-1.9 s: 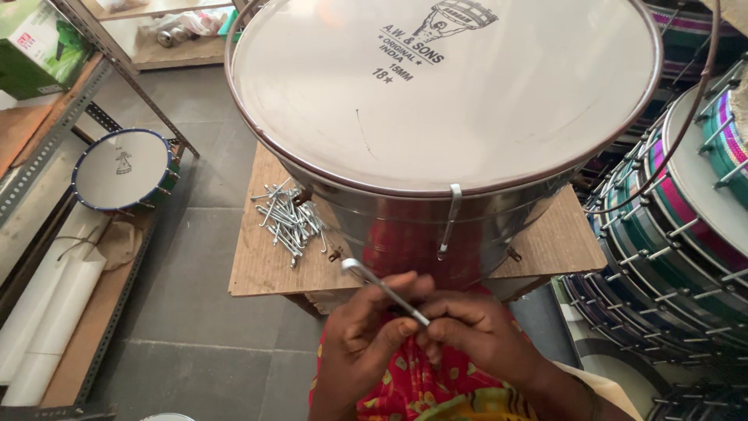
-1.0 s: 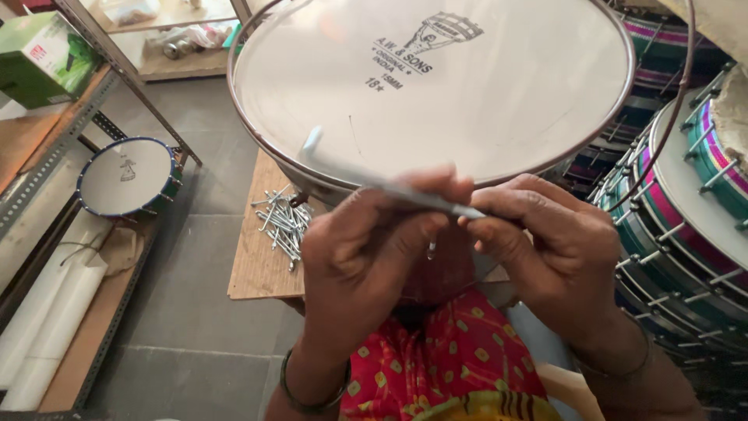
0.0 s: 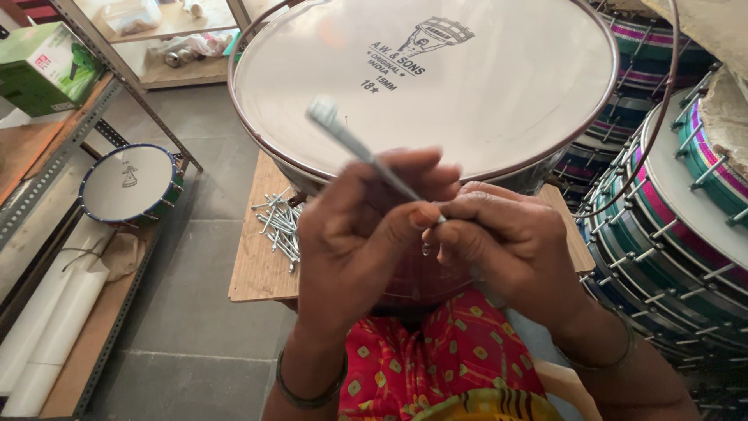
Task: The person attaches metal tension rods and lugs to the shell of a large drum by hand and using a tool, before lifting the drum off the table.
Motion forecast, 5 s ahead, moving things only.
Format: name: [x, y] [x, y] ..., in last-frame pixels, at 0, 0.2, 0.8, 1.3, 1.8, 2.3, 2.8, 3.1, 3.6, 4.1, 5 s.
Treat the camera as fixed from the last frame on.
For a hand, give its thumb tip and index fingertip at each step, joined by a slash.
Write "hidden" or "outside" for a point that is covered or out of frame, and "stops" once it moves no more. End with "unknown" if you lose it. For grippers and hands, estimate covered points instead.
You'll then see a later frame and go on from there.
hooked metal tension rod: [380, 167] [371, 167] [387, 157] [397, 147] [335, 145] [320, 103] [230, 155] [239, 161] [240, 177] [269, 207] [339, 258]
left hand: [428, 203]/[422, 167] [428, 197]/[420, 170] [441, 188]/[414, 178] [444, 184]/[434, 165] [387, 168]/[383, 111] [352, 117]/[333, 73] [243, 146]/[230, 121] [246, 160]/[235, 157] [255, 171]/[249, 177] [263, 195]/[279, 201] [333, 253]/[346, 250]
right hand: [441, 229]/[430, 220] [440, 234]/[433, 222] [436, 228]/[451, 203] [440, 219]/[451, 201] [414, 215]/[415, 212] [350, 213]/[364, 190] [394, 150]/[400, 134] [407, 145]/[409, 134] [486, 155]/[485, 153] [572, 154]/[549, 165] [626, 49]/[598, 73]

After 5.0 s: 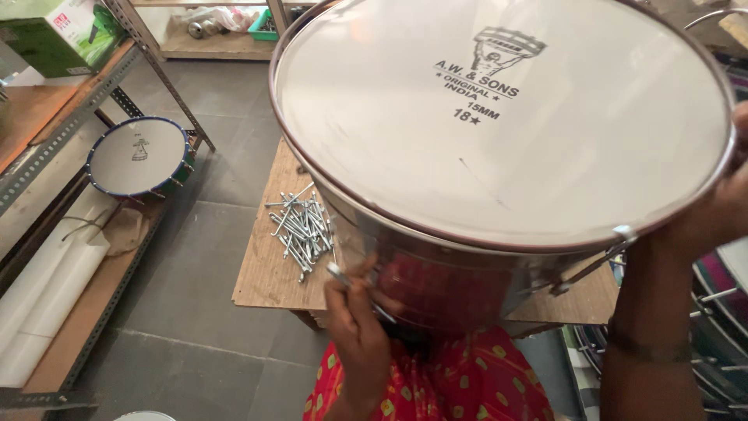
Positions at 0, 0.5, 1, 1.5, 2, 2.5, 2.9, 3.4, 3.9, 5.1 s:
large steel drum with white head: [491, 158] [476, 151] [487, 166] [487, 166] [487, 166] [487, 166] [477, 157] [468, 154] [466, 170] [466, 156]
hooked metal tension rod: [361, 294] [503, 327] [383, 310] [490, 341] [590, 325] [621, 278] [587, 269] [557, 257] [571, 231] hidden
left hand: [357, 288]/[370, 285] [493, 340]/[492, 318] [398, 324]/[386, 316] [493, 347]/[480, 333] [580, 352]/[554, 310] [489, 236]/[498, 213] [492, 237]/[504, 218] [496, 241]/[504, 218] [567, 245]/[537, 222] [581, 241]/[564, 215]
right hand: [734, 110]/[688, 130] [703, 40]/[675, 64] outside [506, 359]/[505, 338] [612, 316]/[610, 306] [632, 271]/[641, 266] [595, 260]/[604, 261] [559, 253]/[568, 256] [555, 252]/[563, 258] [483, 336]/[476, 332]

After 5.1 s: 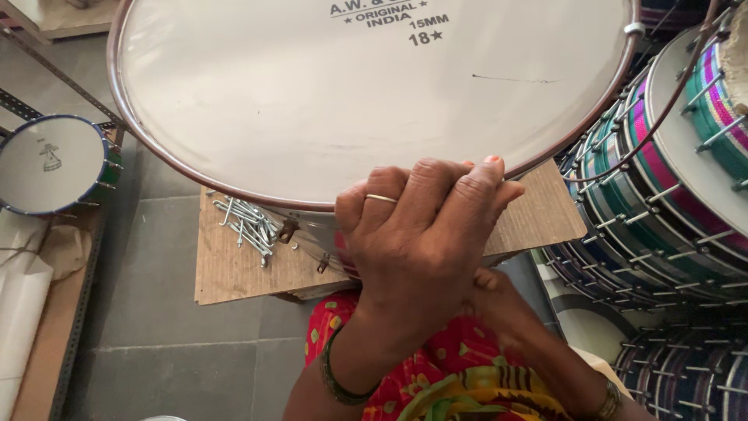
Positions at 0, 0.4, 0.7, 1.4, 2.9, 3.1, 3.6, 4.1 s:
right hand: [449, 284]/[443, 281] [466, 256]/[447, 242] [457, 246]/[438, 239] [465, 243]/[438, 237] [462, 247]/[438, 237] [470, 243]/[442, 238] [461, 243]/[445, 231] [452, 244]/[464, 233]

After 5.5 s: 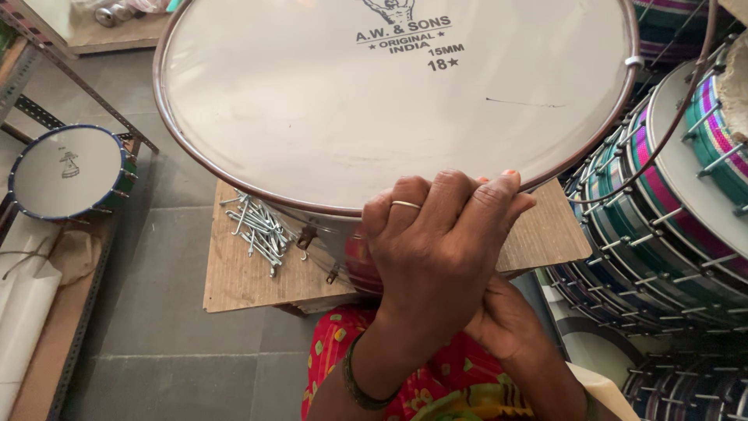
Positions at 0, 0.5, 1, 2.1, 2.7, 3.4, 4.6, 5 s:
right hand: [471, 262]/[447, 254] [472, 262]/[455, 263] [475, 257]/[447, 250] [469, 259]/[461, 266] [471, 253]/[449, 239] [474, 252]/[459, 249] [477, 257]/[499, 256] [486, 252]/[505, 253]

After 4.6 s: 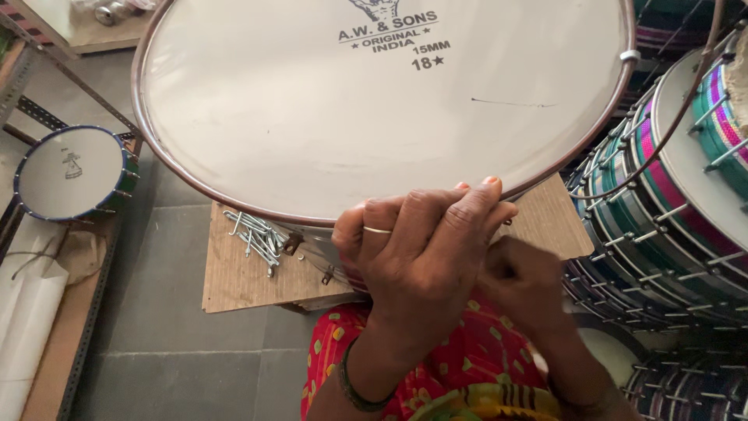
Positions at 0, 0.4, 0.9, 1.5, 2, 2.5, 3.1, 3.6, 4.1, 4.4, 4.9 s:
large steel drum with white head: [381, 125] [386, 124] [387, 126] [392, 128] [392, 131] [392, 131] [406, 143] [403, 140] [396, 121] [396, 118] [418, 121]
left hand: [508, 209]/[492, 184] [510, 201]/[491, 178] [510, 204]/[491, 181] [509, 208]/[494, 187] [510, 210]/[493, 188] [511, 214]/[490, 190] [500, 243]/[478, 204] [135, 138]/[172, 102] [145, 168]/[198, 126] [147, 173]/[203, 132] [250, 219]/[260, 165]
right hand: [472, 262]/[495, 260] [481, 256]/[501, 257] [470, 263]/[490, 263] [464, 256]/[482, 253] [453, 259]/[464, 254] [454, 269]/[462, 262] [484, 259]/[482, 256] [561, 270]/[601, 212] [449, 240]/[462, 198] [443, 242]/[467, 208] [553, 223]/[567, 175]

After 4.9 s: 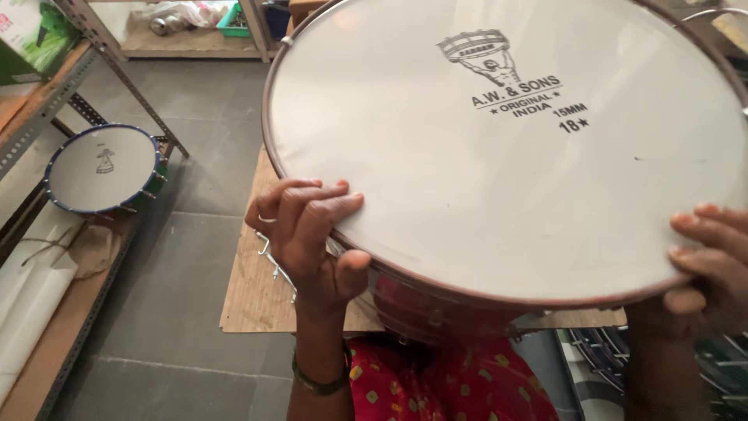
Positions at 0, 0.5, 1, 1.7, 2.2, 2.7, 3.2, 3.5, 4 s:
large steel drum with white head: [503, 175] [485, 169] [486, 172] [482, 164] [486, 148] [488, 161] [483, 184] [483, 184] [467, 195]
hooked metal tension rod: hidden hidden hidden outside [731, 153] [722, 158] outside hidden hidden
left hand: [362, 262]/[353, 201] [480, 270]/[446, 239] [464, 264]/[436, 229] [313, 203]/[311, 151] [269, 186]/[297, 141] [265, 177]/[297, 145] [297, 250]/[283, 220] [362, 306]/[352, 290] [361, 307]/[359, 305]
right hand: [670, 307]/[675, 255] [735, 213]/[722, 159] [739, 234]/[740, 163] [614, 262]/[638, 213] [635, 273]/[641, 224] [614, 257]/[652, 229] [699, 305]/outside [568, 287]/[568, 275] [558, 288]/[557, 280]

